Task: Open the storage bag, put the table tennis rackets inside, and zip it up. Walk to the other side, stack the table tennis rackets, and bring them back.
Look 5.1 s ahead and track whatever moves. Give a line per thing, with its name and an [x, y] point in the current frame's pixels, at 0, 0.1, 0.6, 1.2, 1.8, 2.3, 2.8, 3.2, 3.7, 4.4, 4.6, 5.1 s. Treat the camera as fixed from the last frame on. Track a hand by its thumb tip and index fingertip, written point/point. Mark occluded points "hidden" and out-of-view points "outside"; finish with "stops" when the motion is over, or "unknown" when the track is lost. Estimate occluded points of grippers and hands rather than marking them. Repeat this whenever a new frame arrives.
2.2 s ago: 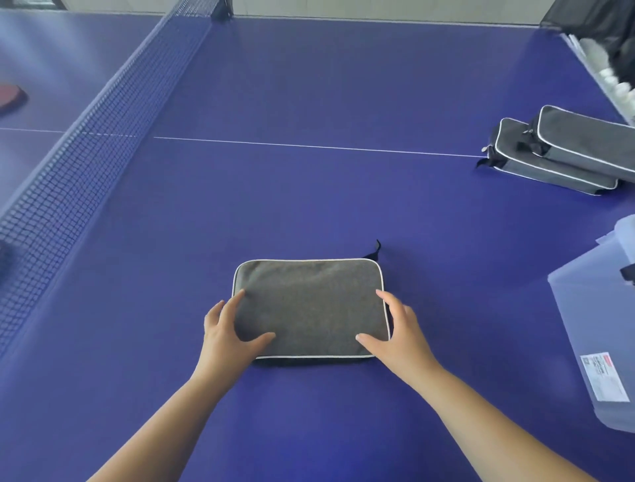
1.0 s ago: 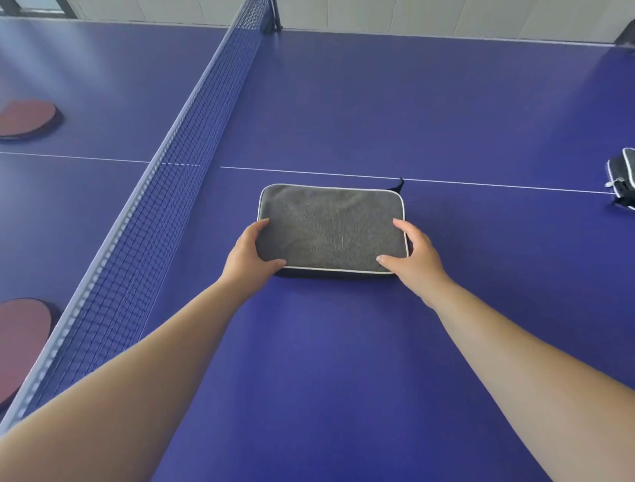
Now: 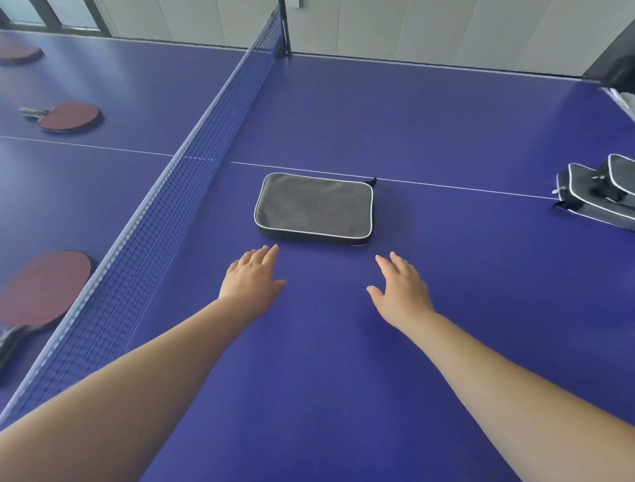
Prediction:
red racket with tan-striped handle: [42, 293] [42, 293] [42, 293] [42, 293] [42, 293] [42, 293] [42, 293] [42, 293] [42, 293] [42, 293] [41, 296] [29, 289]
left hand: [283, 278]/[271, 242] [290, 307]/[278, 270] outside/[277, 444] outside outside outside outside outside outside outside outside outside
right hand: [370, 283]/[382, 253] [379, 307]/[390, 274] [403, 457]/[403, 403] outside outside outside outside outside outside outside/[7, 343] outside/[15, 348] outside

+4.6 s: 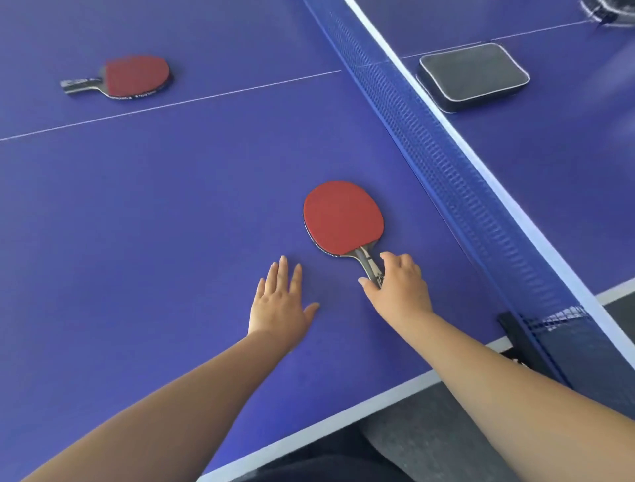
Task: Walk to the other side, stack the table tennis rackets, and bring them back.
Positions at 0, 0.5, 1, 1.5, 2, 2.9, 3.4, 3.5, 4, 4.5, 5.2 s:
red racket with tan-striped handle: [345, 223] [340, 218] [223, 222] [89, 236] [36, 222] [24, 209] [66, 230] [79, 243] [79, 276] stops
red racket with gray handle: outside outside outside outside outside outside [70, 278] [80, 287] [72, 314] [79, 308] [72, 309]
left hand: [316, 297]/[295, 260] [290, 292]/[271, 258] [152, 324]/[124, 300] outside outside outside [86, 337]/[87, 343] [101, 344]/[101, 351] [53, 346]/[96, 339] [63, 320]/[100, 331] [95, 328]/[98, 333]
right hand: [362, 277]/[385, 256] [354, 259]/[368, 264] [239, 271]/[259, 275] [88, 286]/[111, 287] [30, 267]/[46, 270] [16, 253]/[37, 258] [63, 283]/[77, 289] [76, 294]/[91, 300] [62, 327]/[93, 323] [125, 315]/[141, 311] [216, 319]/[223, 282]

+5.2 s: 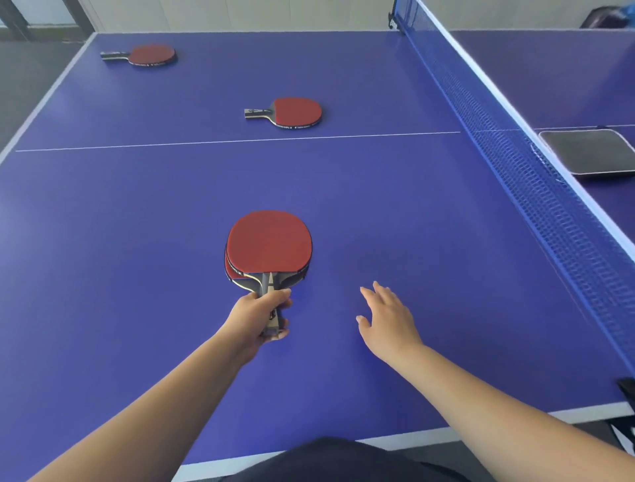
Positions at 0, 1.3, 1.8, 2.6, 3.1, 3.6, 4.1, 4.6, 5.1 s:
red racket with tan-striped handle: [269, 248] outside outside outside outside outside outside [634, 232] [631, 237]
red racket with gray handle: [252, 276] outside outside outside outside outside outside [598, 263] [592, 267]
left hand: [289, 292]/[283, 297] outside outside outside outside outside outside outside outside
right hand: [359, 313]/[365, 283] outside outside outside outside outside outside outside outside

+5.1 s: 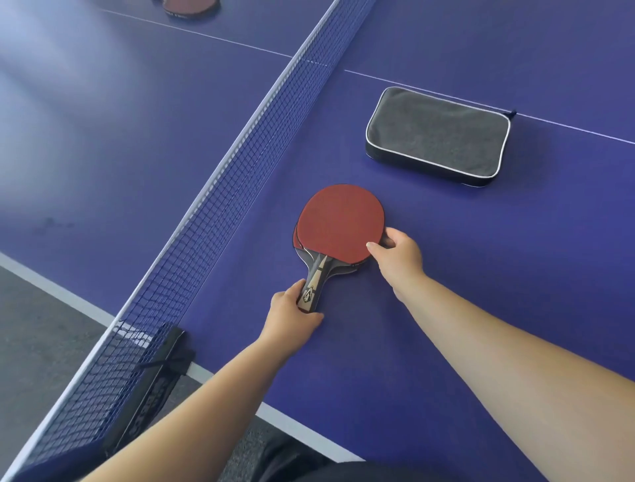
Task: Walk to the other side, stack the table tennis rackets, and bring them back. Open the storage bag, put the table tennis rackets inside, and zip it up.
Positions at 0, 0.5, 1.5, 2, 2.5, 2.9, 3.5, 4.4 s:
left hand: [319, 312]/[311, 281] [313, 308]/[302, 267] outside outside outside outside outside outside
right hand: [371, 244]/[369, 233] [396, 282]/[409, 259] outside outside unknown

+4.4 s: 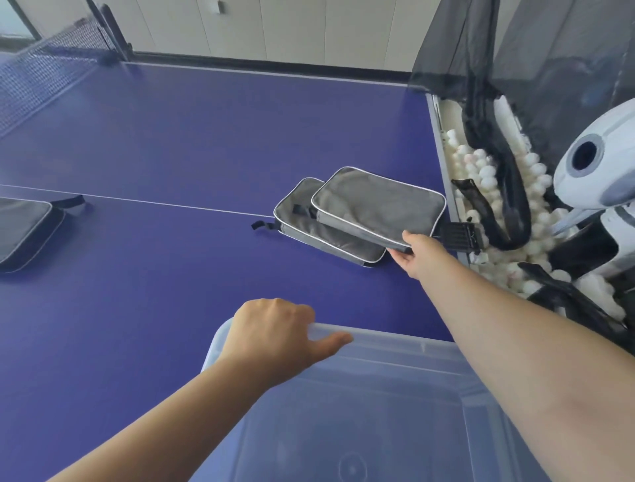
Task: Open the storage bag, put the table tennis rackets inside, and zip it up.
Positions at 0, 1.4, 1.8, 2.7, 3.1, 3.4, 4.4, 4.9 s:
gray zippered racket bag with white trim: [378, 208] outside outside outside outside outside outside outside
left hand: [345, 335]/[294, 331] outside outside outside outside outside outside outside
right hand: [397, 230]/[402, 237] outside/[67, 315] outside outside outside outside outside outside

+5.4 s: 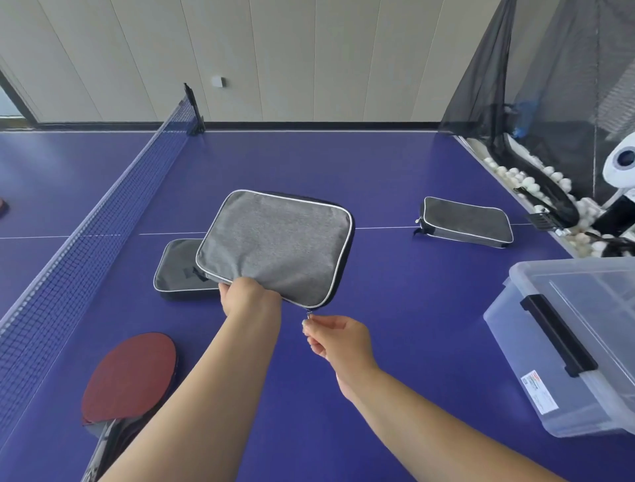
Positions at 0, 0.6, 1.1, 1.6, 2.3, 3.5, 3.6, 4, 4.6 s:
gray zippered racket bag with white trim: [277, 247] [323, 320] [351, 348] [350, 343] [304, 357] stops
left hand: [246, 286]/[238, 278] [279, 317]/[267, 292] [315, 352]/[320, 330] [327, 343]/[314, 318] [224, 365]/[222, 332] [221, 393]/[213, 368] [215, 394]/[207, 368] [167, 416]/[152, 387] [116, 465]/[99, 464]
right hand: [306, 323]/[308, 323] [379, 308]/[384, 298] [377, 348]/[382, 335] [383, 323]/[381, 317] [380, 363]/[386, 341] [372, 379]/[371, 354] [371, 382]/[374, 353] [271, 394]/[272, 355] [232, 405]/[235, 361]

